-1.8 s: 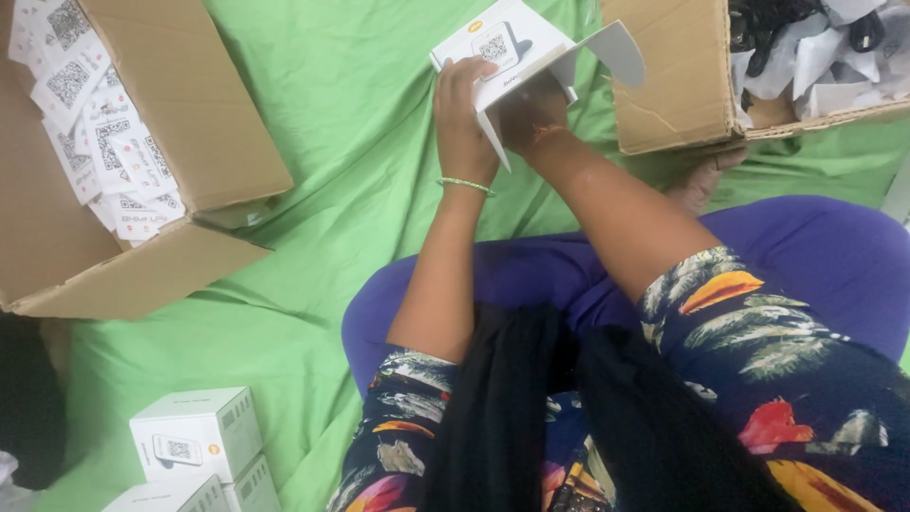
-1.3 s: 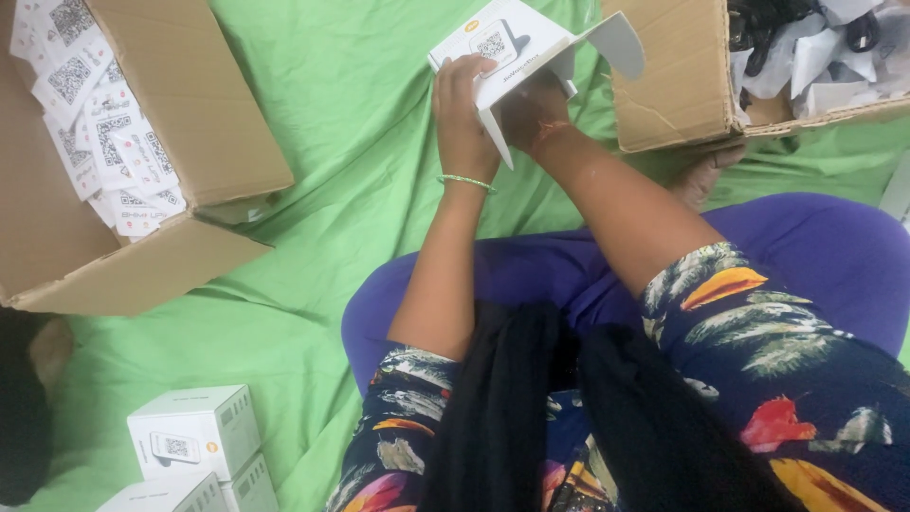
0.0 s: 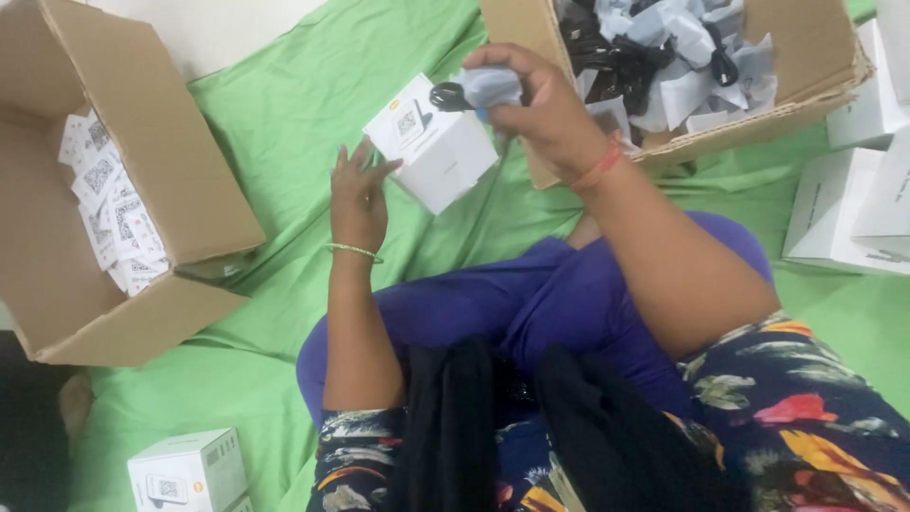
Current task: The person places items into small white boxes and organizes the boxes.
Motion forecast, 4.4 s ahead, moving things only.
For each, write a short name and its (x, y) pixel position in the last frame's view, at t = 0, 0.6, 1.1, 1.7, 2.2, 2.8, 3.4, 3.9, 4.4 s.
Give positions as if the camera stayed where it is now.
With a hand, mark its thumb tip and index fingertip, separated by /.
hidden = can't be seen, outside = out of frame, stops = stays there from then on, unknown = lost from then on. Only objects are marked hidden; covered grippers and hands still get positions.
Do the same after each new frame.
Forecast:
small white product box: (431, 145) (431, 145) (409, 158) (392, 170) (389, 168) (362, 179) (371, 161) (377, 159) (363, 179)
wrapped charger with black cable: (478, 90) (564, 6) hidden hidden hidden hidden hidden hidden hidden
left hand: (375, 188)/(394, 151) (549, 81)/(546, 26) (402, 196)/(370, 164) (420, 240)/(380, 159) (413, 225)/(376, 158) (340, 183)/(343, 160) (358, 182)/(365, 165) (352, 182)/(363, 163) (344, 177)/(352, 148)
right hand: (486, 123)/(467, 69) (575, 14)/(619, 4) (434, 155)/(425, 103) (430, 151)/(429, 97) (449, 114)/(447, 118) (437, 203)/(422, 205) (387, 208)/(389, 185) (415, 200)/(398, 179) (424, 111)/(435, 104)

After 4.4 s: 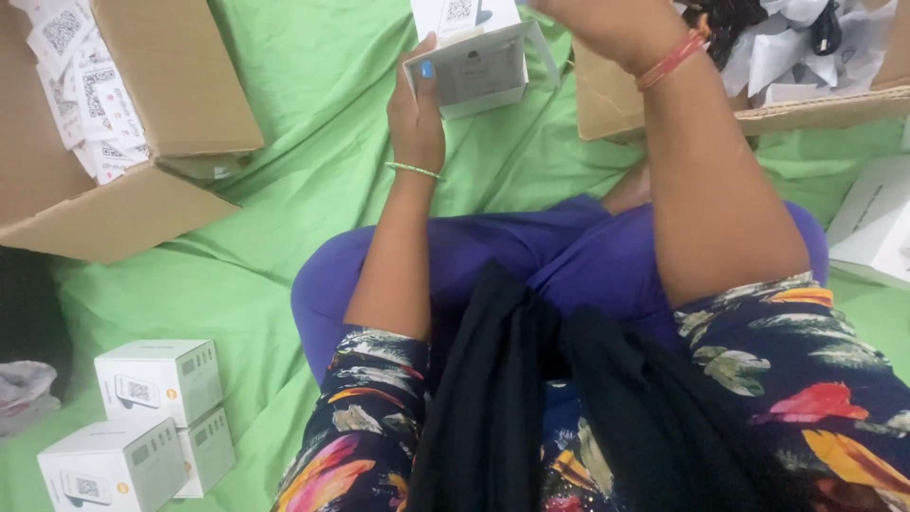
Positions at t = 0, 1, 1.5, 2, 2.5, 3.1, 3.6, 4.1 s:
small white product box: (472, 54) (480, 61) (482, 41) (492, 43) (487, 41) (491, 57) stops
left hand: (422, 66)/(430, 36) (463, 167)/(444, 77) (441, 86)/(422, 47) (423, 61)/(418, 37) (421, 55)/(413, 16) (430, 58)/(426, 31) (424, 61)/(428, 37) (430, 64)/(427, 36)
right hand: (531, 2)/outside (561, 113)/(512, 53) (533, 49)/(512, 28) outside/(552, 28) (575, 18)/(575, 22) outside/(527, 15) (554, 26)/(537, 11) (538, 4)/(517, 7)

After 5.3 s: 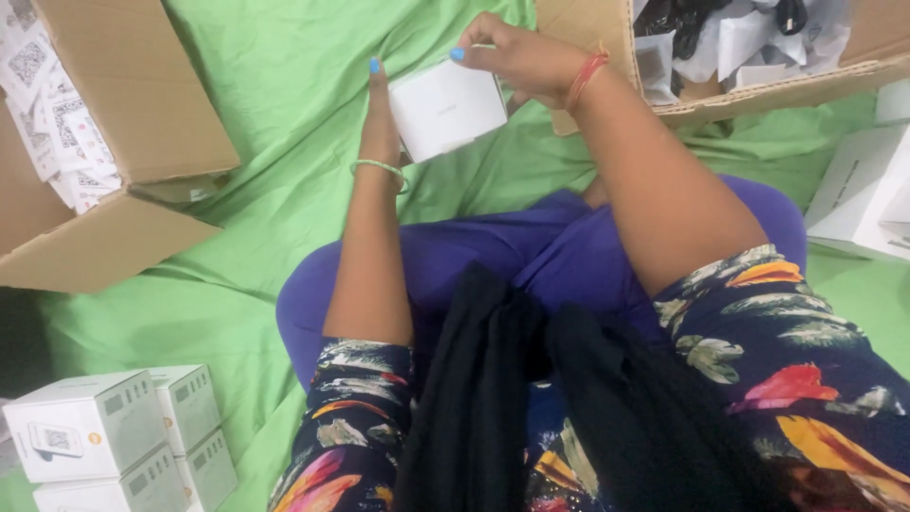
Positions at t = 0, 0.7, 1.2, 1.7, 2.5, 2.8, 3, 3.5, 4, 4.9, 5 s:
small white product box: (446, 108) outside outside outside hidden hidden hidden hidden hidden hidden hidden
small white product box: (85, 427) (85, 427) (85, 427) (85, 427) (85, 427) (85, 427) (59, 359) (102, 341) (141, 196) (460, 65) (466, 80)
left hand: (377, 69)/(412, 83) (603, 1)/outside outside outside (316, 111)/(298, 65) (155, 298)/(118, 288) (122, 370)/(68, 391) (151, 362)/(109, 386) (202, 243)/(127, 254) (393, 96)/(364, 81) (433, 113)/(402, 83)
right hand: (459, 63)/(462, 51) outside outside unknown

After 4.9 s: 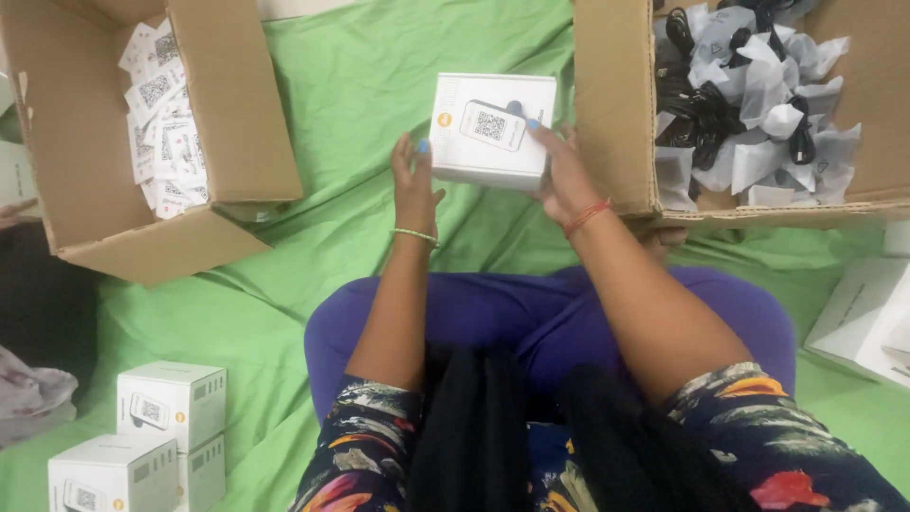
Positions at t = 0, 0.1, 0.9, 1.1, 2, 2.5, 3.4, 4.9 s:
small white product box: (492, 129) (495, 141) (506, 138) (514, 136) (497, 120) (494, 128) (500, 128) (503, 114)
left hand: (428, 146)/(404, 128) (462, 163)/(437, 134) (508, 201)/(483, 128) (510, 199)/(484, 124) (480, 140)/(475, 131) (453, 124)/(457, 118) (476, 136)/(457, 107) (478, 131)/(464, 98)
right hand: (532, 130)/(558, 121) (522, 145)/(545, 133) (542, 134)/(562, 144) (554, 119)/(552, 122) (532, 175)/(518, 135) (522, 196)/(511, 174) (517, 173)/(503, 143) (480, 120)/(485, 102)

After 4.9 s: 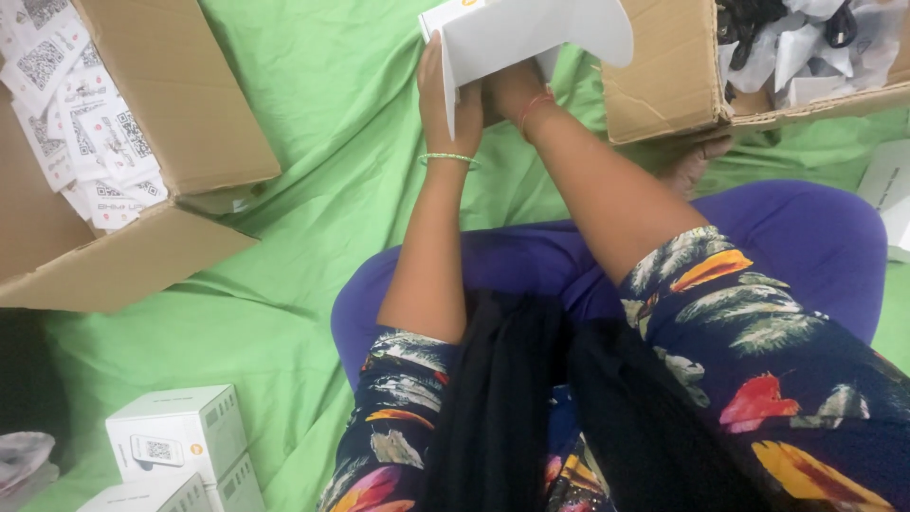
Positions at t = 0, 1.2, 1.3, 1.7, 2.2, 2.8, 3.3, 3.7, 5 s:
small white product box: (498, 50) (547, 60) (547, 60) (547, 60) (520, 66) (498, 62) (511, 59) (522, 60) (534, 43)
left hand: (470, 74)/(450, 35) (515, 20)/outside outside outside (507, 87)/(486, 38) (457, 110)/(417, 73) (469, 99)/(441, 33) (463, 54)/(462, 25) (472, 48)/(470, 61)
right hand: (470, 61)/(474, 39) outside outside outside (538, 62)/(537, 1) (536, 89)/(540, 8) outside (541, 124)/(522, 132) (494, 110)/(507, 72)

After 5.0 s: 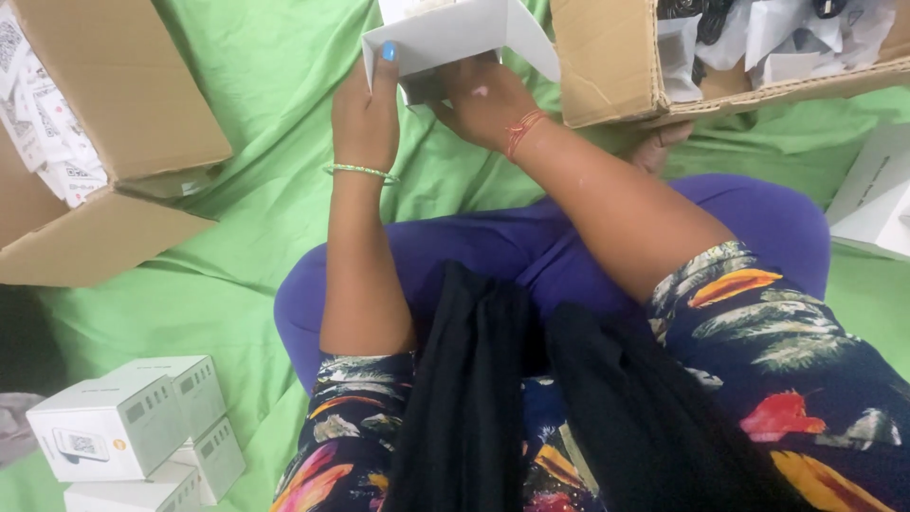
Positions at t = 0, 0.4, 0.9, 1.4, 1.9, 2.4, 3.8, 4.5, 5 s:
small white product box: (448, 43) (450, 40) (467, 25) (463, 21) (442, 13) (420, 39) (421, 49) (426, 61) outside
left hand: (385, 51)/(394, 61) (383, 49)/(393, 59) (422, 71)/(422, 68) (455, 148)/(430, 73) (429, 89)/(401, 37) (361, 52)/(367, 32) (405, 65)/outside (368, 58)/(348, 39) (341, 80)/(309, 33)
right hand: (433, 108)/(445, 68) (449, 96)/(441, 78) (450, 99)/(445, 86) (463, 138)/(440, 138) (474, 16)/(481, 32) outside/(533, 33) (479, 76)/outside (452, 24)/outside (425, 6)/outside

